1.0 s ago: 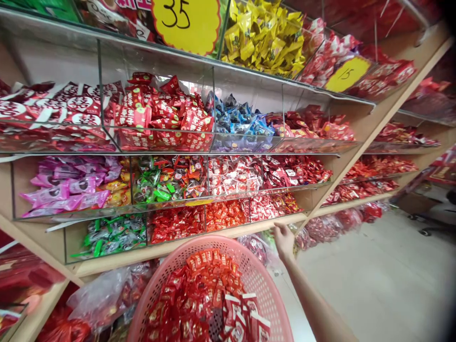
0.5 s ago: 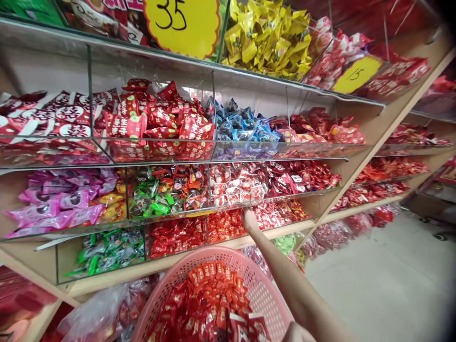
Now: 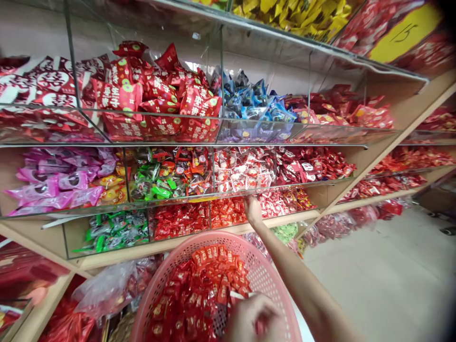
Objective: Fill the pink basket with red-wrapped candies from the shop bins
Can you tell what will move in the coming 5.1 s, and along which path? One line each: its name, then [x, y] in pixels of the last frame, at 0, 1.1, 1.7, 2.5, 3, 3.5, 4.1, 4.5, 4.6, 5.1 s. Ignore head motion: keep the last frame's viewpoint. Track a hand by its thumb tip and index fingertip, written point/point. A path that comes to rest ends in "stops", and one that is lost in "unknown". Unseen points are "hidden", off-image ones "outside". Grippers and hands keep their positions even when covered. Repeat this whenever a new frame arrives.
small red-orange wrapped candy: hidden hidden hidden hidden hidden hidden [211, 259] [209, 263] [210, 264] [214, 268]
left hand: [256, 295]/[260, 302] [190, 247]/[188, 240] [191, 246]/[188, 239] [190, 248]/[186, 239] [190, 247]/[187, 239] [189, 247]/[187, 239] [203, 250]/[207, 253] [203, 257]/[204, 262] [205, 259]/[205, 264] [205, 266]/[206, 265]
right hand: [247, 200]/[243, 199] [221, 274]/[219, 279] [227, 237]/[230, 243] [225, 225]/[227, 217] [226, 225]/[229, 219] [226, 226]/[229, 220] [216, 266]/[216, 262] [216, 266]/[217, 273] [218, 265]/[218, 274] [224, 265]/[221, 273]

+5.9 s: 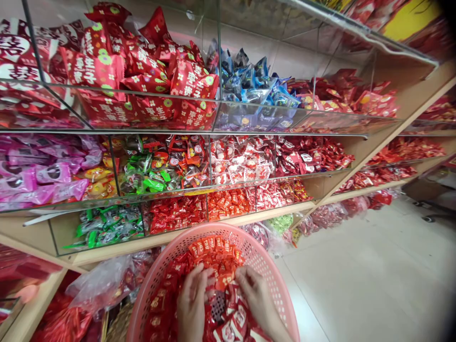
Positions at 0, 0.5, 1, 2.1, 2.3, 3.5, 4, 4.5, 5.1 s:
small red-orange wrapped candy: hidden hidden hidden hidden hidden hidden [221, 223] [226, 298] [242, 279]
left hand: [204, 275]/[203, 268] [178, 266]/[174, 258] unknown
right hand: [237, 269]/[237, 281] [245, 244]/[237, 243] [243, 249]/[240, 246] [230, 255]/[232, 245] [230, 254]/[230, 245] [229, 213]/[228, 213] [227, 224]/[228, 230] [234, 296]/[238, 306] [248, 277]/[251, 287]

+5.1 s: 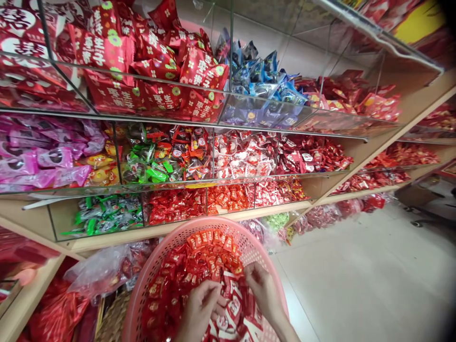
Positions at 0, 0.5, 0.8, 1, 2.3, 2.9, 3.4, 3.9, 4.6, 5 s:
small red-orange wrapped candy: [239, 271] [244, 263] hidden hidden hidden hidden hidden hidden hidden hidden
small red-orange wrapped candy: hidden hidden hidden hidden hidden hidden [226, 201] [209, 241] [213, 245] hidden
left hand: [222, 286]/[223, 293] [216, 285]/[219, 291] [217, 285]/[219, 290] [215, 283]/[217, 289] [178, 238]/[175, 229] stops
right hand: [245, 269]/[247, 278] [250, 259]/[249, 267] [253, 264]/[247, 262] [251, 263]/[246, 260] unknown

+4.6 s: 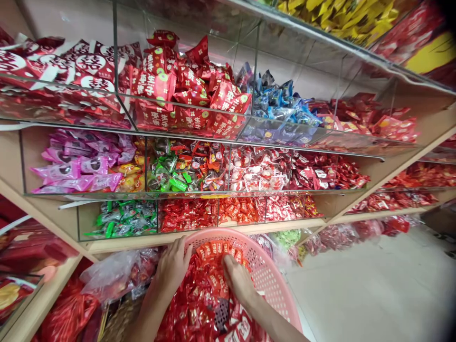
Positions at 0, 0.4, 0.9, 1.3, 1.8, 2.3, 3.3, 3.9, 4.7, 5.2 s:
pink plastic basket: [219, 298] [218, 299] [218, 299] [217, 296] [215, 286] [217, 292] [219, 296] [218, 296] [215, 291] [218, 294]
right hand: [229, 269]/[224, 269] [224, 276]/[223, 265] [215, 277]/[217, 270] [226, 237]/[228, 245] [227, 213]/[230, 211] [236, 209]/[233, 207] [233, 279]/[229, 285] [226, 282]/[229, 285] [231, 219]/[236, 217] [231, 222]/[236, 228]

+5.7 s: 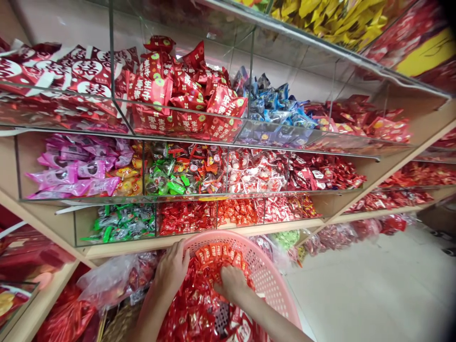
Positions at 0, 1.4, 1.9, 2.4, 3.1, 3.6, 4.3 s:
small red-orange wrapped candy: hidden hidden hidden hidden [241, 262] [232, 279] [229, 277]
right hand: [217, 283]/[223, 278] [222, 222]/[227, 219] unknown

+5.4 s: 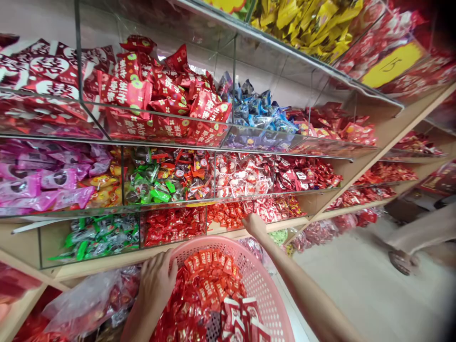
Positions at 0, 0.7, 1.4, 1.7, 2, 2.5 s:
pink plastic basket: [208, 307] [210, 302] [211, 314] stops
small red-orange wrapped candy: hidden hidden [238, 234] [236, 277] [226, 285] [219, 286]
right hand: [244, 219]/[246, 223] [239, 219]/[239, 219] [244, 235]/[242, 239] [241, 280]/[236, 285] [235, 291]/[231, 301] [225, 290]/[226, 297]

